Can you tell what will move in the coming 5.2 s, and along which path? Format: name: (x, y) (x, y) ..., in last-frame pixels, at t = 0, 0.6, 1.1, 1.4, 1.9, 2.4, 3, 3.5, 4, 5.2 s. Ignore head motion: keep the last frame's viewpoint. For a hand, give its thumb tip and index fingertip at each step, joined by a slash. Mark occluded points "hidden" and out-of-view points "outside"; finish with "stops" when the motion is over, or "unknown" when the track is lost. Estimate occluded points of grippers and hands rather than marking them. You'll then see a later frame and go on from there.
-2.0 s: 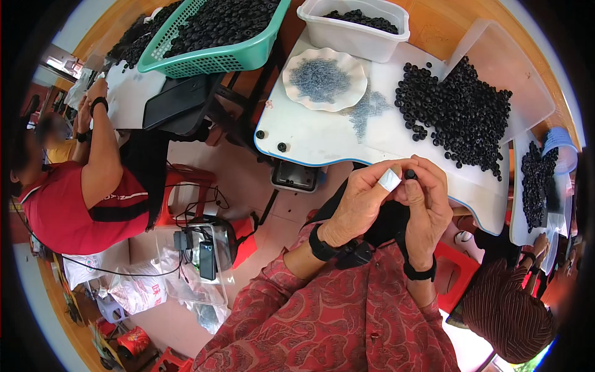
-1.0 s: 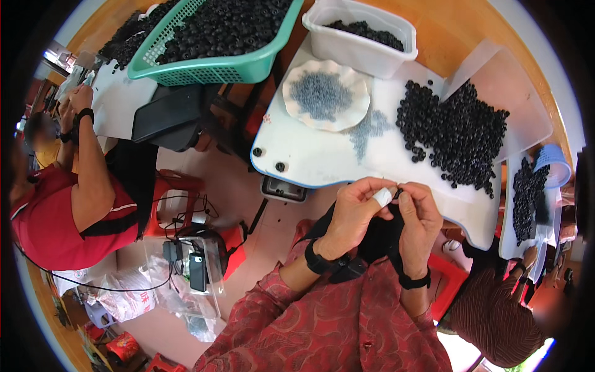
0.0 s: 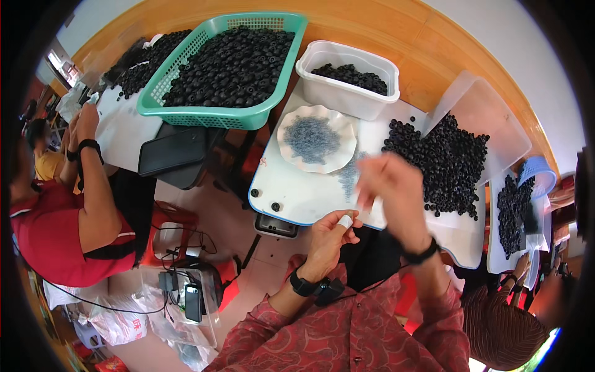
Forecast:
left hand: (349, 220)/(356, 213) (368, 229)/(374, 226) (371, 234)/(377, 231) (371, 234)/(377, 231) (374, 233)/(380, 232) (359, 226)/(363, 224) (359, 226)/(364, 225) (359, 227)/(365, 224) (358, 226)/(364, 224) (395, 215)/(398, 209)
right hand: (365, 175)/(358, 171) outside outside outside outside (344, 310)/(336, 298) (375, 188)/(375, 173) (377, 190)/(378, 179) (375, 190)/(373, 186) (421, 213)/(416, 205)

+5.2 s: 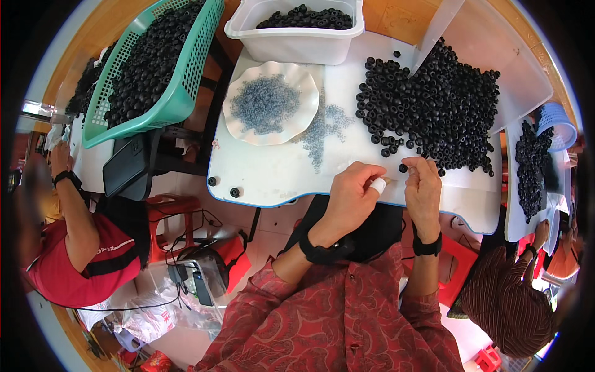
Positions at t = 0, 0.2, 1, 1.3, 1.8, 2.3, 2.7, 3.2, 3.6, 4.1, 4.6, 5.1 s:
round black plastic part: (403, 168) (403, 168) (400, 174) (385, 176) (377, 186) (376, 189) (376, 196) (372, 194) (373, 197) (373, 192) stops
small black plastic cap: hidden hidden hidden hidden hidden hidden hidden hidden hidden (419, 149) (411, 155) (402, 160)
tiny clear plastic ring: hidden hidden (411, 185) (403, 187) (384, 187) hidden hidden hidden hidden hidden hidden hidden
left hand: (379, 180)/(383, 171) (391, 175)/(395, 161) (396, 178)/(399, 170) (379, 177)/(387, 161) (369, 184)/(381, 174) (368, 188)/(379, 179) (367, 192)/(380, 187) (366, 190)/(378, 185) (367, 194)/(379, 189) (366, 189)/(376, 184) stops
right hand: (416, 172)/(408, 162) (417, 170)/(415, 160) (415, 187)/(416, 182) (407, 192)/(410, 184) (391, 194)/(394, 180) (387, 195)/(391, 178) (383, 198)/(386, 179) (383, 196)/(386, 182) (381, 197)/(383, 183) (423, 163)/(423, 148) (414, 167)/(414, 153) (405, 166)/(406, 158)

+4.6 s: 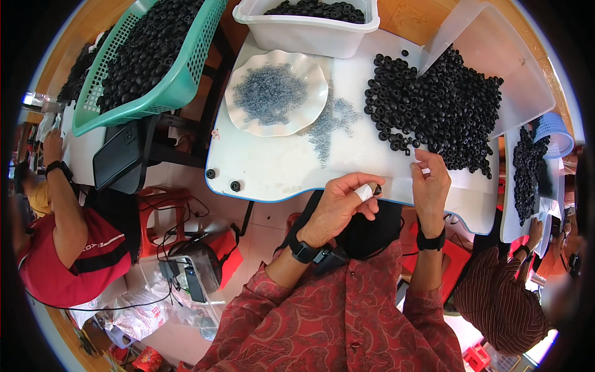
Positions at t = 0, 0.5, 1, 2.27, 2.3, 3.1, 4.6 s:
small black plastic cap: (416, 153) (407, 158) hidden (392, 179) (391, 180) (383, 182) (378, 190)
left hand: (371, 187)/(381, 182) (371, 186)/(382, 182) (372, 186)/(382, 182) (367, 180)/(380, 171) (368, 180)/(380, 171) (365, 179)/(378, 170) (364, 187)/(374, 177)
right hand: (418, 165)/(419, 152) (409, 165)/(410, 157) (407, 160)/(407, 157) (396, 184)/(394, 172) (394, 185)/(393, 173) (386, 186)/(384, 176) (385, 192)/(385, 184)

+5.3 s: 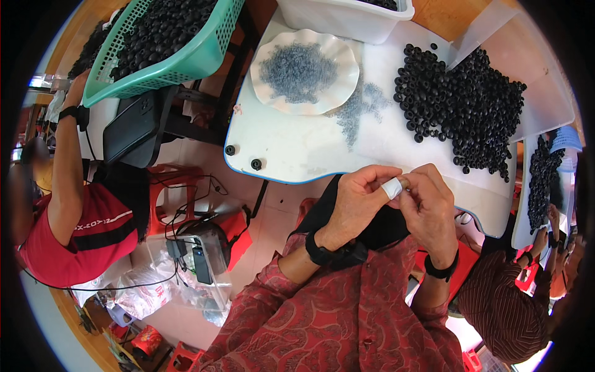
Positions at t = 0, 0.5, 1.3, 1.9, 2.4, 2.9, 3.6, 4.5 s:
round black plastic part: hidden hidden hidden hidden (395, 188) (393, 189) (396, 190) (381, 181)
left hand: (397, 182)/(400, 171) (400, 184)/(402, 172) (400, 184)/(405, 173) (394, 179)/(401, 172) (392, 191)/(396, 183) (385, 193)/(388, 186) (384, 196)/(397, 184) (368, 180)/(383, 168)
right hand: (405, 191)/(405, 180) (404, 194)/(403, 183) (404, 192)/(408, 187) (399, 190)/(401, 186) (373, 199)/(395, 168) (364, 197)/(391, 166) (370, 193)/(388, 166) (377, 199)/(402, 165)

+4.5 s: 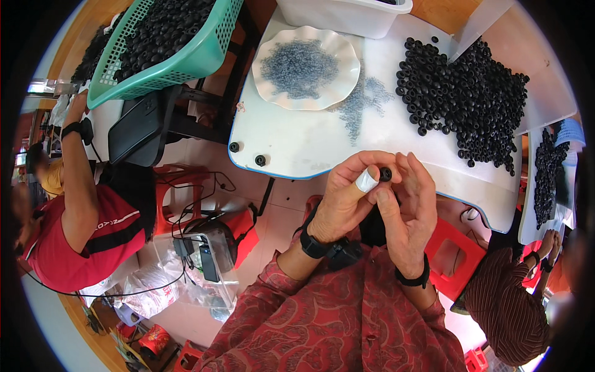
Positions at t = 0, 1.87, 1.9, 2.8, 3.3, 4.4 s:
left hand: (371, 173)/(387, 161) (387, 188)/(396, 167) (388, 190)/(398, 169) (394, 195)/(399, 181) (390, 189)/(397, 177) (388, 185)/(397, 163)
right hand: (381, 193)/(405, 158) (381, 200)/(400, 164) (378, 201)/(398, 163) (373, 187)/(390, 165) (371, 179)/(390, 163) (408, 184)/(403, 173)

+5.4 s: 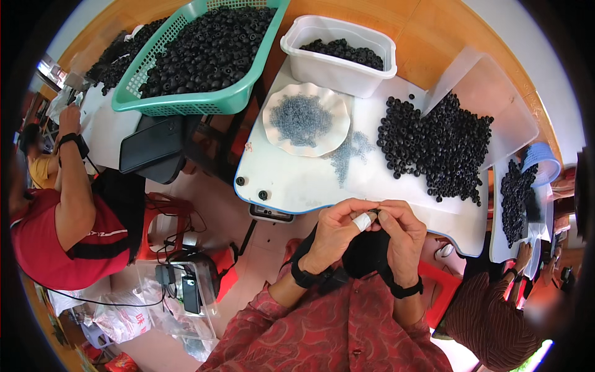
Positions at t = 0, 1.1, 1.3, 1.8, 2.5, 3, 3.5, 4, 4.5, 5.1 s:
round black plastic part: (376, 214) (393, 69) hidden hidden hidden hidden hidden hidden hidden hidden
left hand: (367, 217)/(376, 205) (346, 195)/(354, 187) (347, 196)/(354, 187) (346, 198)/(354, 189) (345, 199)/(353, 189) (346, 197)/(354, 189) (345, 196)/(353, 187) (347, 196)/(354, 187) (343, 199)/(349, 190) (316, 191)/(321, 176)
right hand: (384, 214)/(380, 210) (406, 74)/(398, 76) (415, 71)/(406, 72) (423, 173)/(422, 168) (410, 184)/(412, 177) (407, 184)/(408, 178) (379, 180)/(380, 175) (367, 165)/(372, 164) (373, 170)/(375, 168) (381, 176)/(379, 173)

